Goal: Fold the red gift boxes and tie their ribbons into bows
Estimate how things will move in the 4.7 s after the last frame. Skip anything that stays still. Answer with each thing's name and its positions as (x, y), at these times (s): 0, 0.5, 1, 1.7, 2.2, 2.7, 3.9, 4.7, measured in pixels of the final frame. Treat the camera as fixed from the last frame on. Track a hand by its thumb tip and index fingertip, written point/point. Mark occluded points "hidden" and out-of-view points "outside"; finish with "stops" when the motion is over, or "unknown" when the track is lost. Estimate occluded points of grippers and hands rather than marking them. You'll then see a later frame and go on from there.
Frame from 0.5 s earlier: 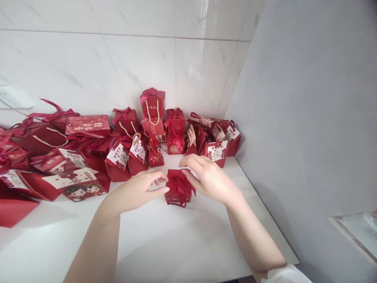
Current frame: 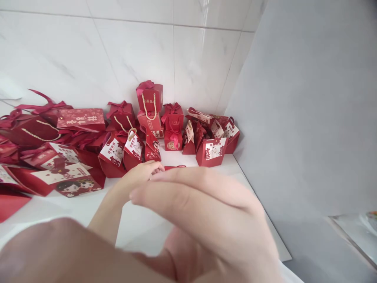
small red gift box with ribbon bow and cord handles: (174, 168) (172, 188) (176, 184) (175, 187) (177, 192) (177, 193) (177, 196) (175, 197)

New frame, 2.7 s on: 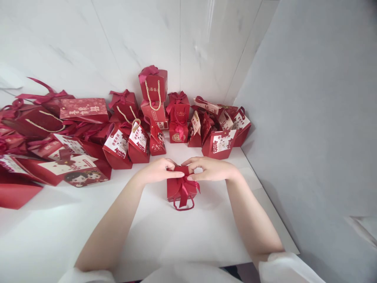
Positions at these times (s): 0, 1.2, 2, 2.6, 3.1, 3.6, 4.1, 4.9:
small red gift box with ribbon bow and cord handles: (181, 185) (181, 187) (179, 189) (179, 188) (179, 188) (180, 187) (183, 184) (176, 179)
left hand: (185, 174)/(166, 176) (186, 179)/(184, 179) (183, 181)/(181, 180) (174, 185)/(171, 183) (177, 182)/(173, 182) (179, 180)/(179, 183) (178, 177)/(174, 178) (171, 160)/(167, 164)
right hand: (189, 179)/(192, 182) (188, 174)/(188, 176) (184, 172)/(188, 175) (186, 175)/(186, 177) (189, 179)/(188, 180) (188, 175)/(190, 178) (189, 171)/(194, 176) (187, 169)/(188, 172)

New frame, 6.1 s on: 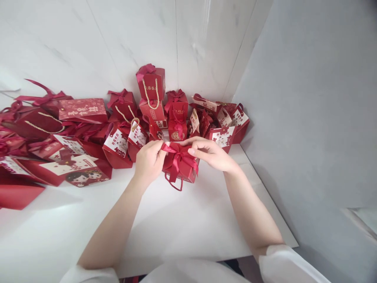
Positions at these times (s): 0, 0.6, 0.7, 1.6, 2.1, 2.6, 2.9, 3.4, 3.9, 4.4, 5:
small red gift box with ribbon bow and cord handles: (180, 164) (178, 187) (178, 188) (179, 180) (177, 180) (177, 180) (178, 180) (177, 181) (175, 182) stops
left hand: (166, 145)/(163, 157) (170, 170)/(173, 167) (175, 170)/(177, 172) (175, 170)/(168, 172) (173, 166)/(169, 171) (173, 173)/(169, 172) (174, 174)/(175, 173) (175, 167)/(174, 172) (175, 168)/(171, 173) (172, 180)/(167, 177) (183, 180)/(181, 180)
right hand: (189, 150)/(199, 160) (185, 174)/(185, 177) (187, 175)/(185, 178) (183, 165)/(181, 166) (182, 173)/(180, 176) (182, 174)/(179, 177) (181, 169)/(178, 168) (178, 173)/(176, 172) (178, 177)/(177, 176) (180, 181)/(178, 181) (190, 188)/(193, 181)

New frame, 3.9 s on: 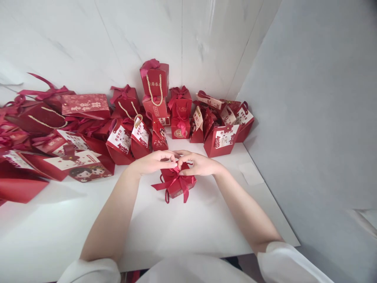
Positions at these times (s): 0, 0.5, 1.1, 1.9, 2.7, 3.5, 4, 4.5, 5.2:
small red gift box with ribbon bow and cord handles: (178, 179) (180, 181) (181, 181) (182, 183) (180, 182) (180, 179) (177, 179) (181, 180) (185, 164)
left hand: (178, 165)/(175, 170) (175, 177)/(170, 174) (186, 177)/(184, 177) (183, 177)/(183, 177) (170, 171)/(177, 165) (174, 175)/(161, 172) (162, 180)/(171, 161) (167, 189)/(184, 168) (184, 186)/(184, 175)
right hand: (181, 174)/(180, 173) (183, 178)/(181, 178) (194, 185)/(196, 178) (185, 167)/(185, 173) (188, 165)/(186, 162) (193, 171)/(201, 170) (205, 165)/(204, 160) (202, 161)/(200, 160) (199, 159)/(198, 162)

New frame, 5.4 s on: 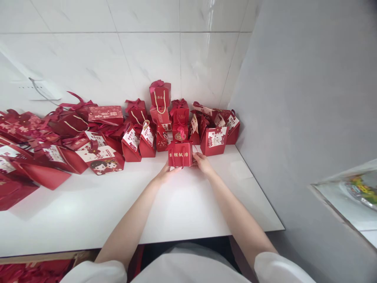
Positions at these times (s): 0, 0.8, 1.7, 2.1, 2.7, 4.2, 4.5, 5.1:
small red gift box with ribbon bow and cord handles: (180, 154) (180, 155) (178, 153) (176, 153) (182, 150) (173, 152) (176, 153) (181, 156)
left hand: (182, 167)/(182, 157) (172, 164)/(172, 149) (172, 159)/(169, 150) (167, 157)/(169, 151) (180, 166)/(171, 150) (161, 155)/(178, 158) (164, 157)/(183, 161) (171, 160)/(187, 166)
right hand: (191, 151)/(189, 155) (187, 157)/(182, 152) (187, 160)/(188, 151) (185, 161)/(187, 150) (183, 162)/(197, 146) (182, 166)/(188, 147) (181, 167)/(189, 147) (192, 158)/(192, 152)

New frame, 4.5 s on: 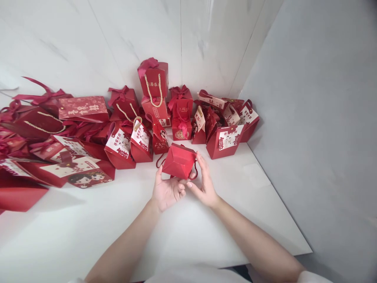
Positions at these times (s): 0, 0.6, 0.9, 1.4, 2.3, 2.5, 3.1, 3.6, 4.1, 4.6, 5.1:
small red gift box with ribbon bow and cord handles: (179, 161) (185, 165) (180, 161) (187, 166) (179, 171) (181, 172) (178, 167) (182, 167) (155, 174) (158, 177) (166, 185)
left hand: (163, 165)/(188, 169) (174, 171)/(194, 176) (178, 175)/(186, 170) (180, 180)/(176, 161) (163, 165)/(168, 157) (175, 184)/(174, 158) (169, 167)/(172, 161) (170, 171)/(173, 162) (142, 166)/(148, 157) (171, 169)/(139, 152) (168, 198)/(145, 159)
right hand: (187, 183)/(198, 156) (200, 168)/(200, 159) (198, 168)/(198, 161) (195, 172)/(194, 157) (195, 169)/(195, 158) (195, 167)/(190, 163) (190, 170)/(187, 164) (188, 178)/(190, 163) (199, 169)/(190, 177) (192, 170)/(189, 172) (191, 171)/(188, 174)

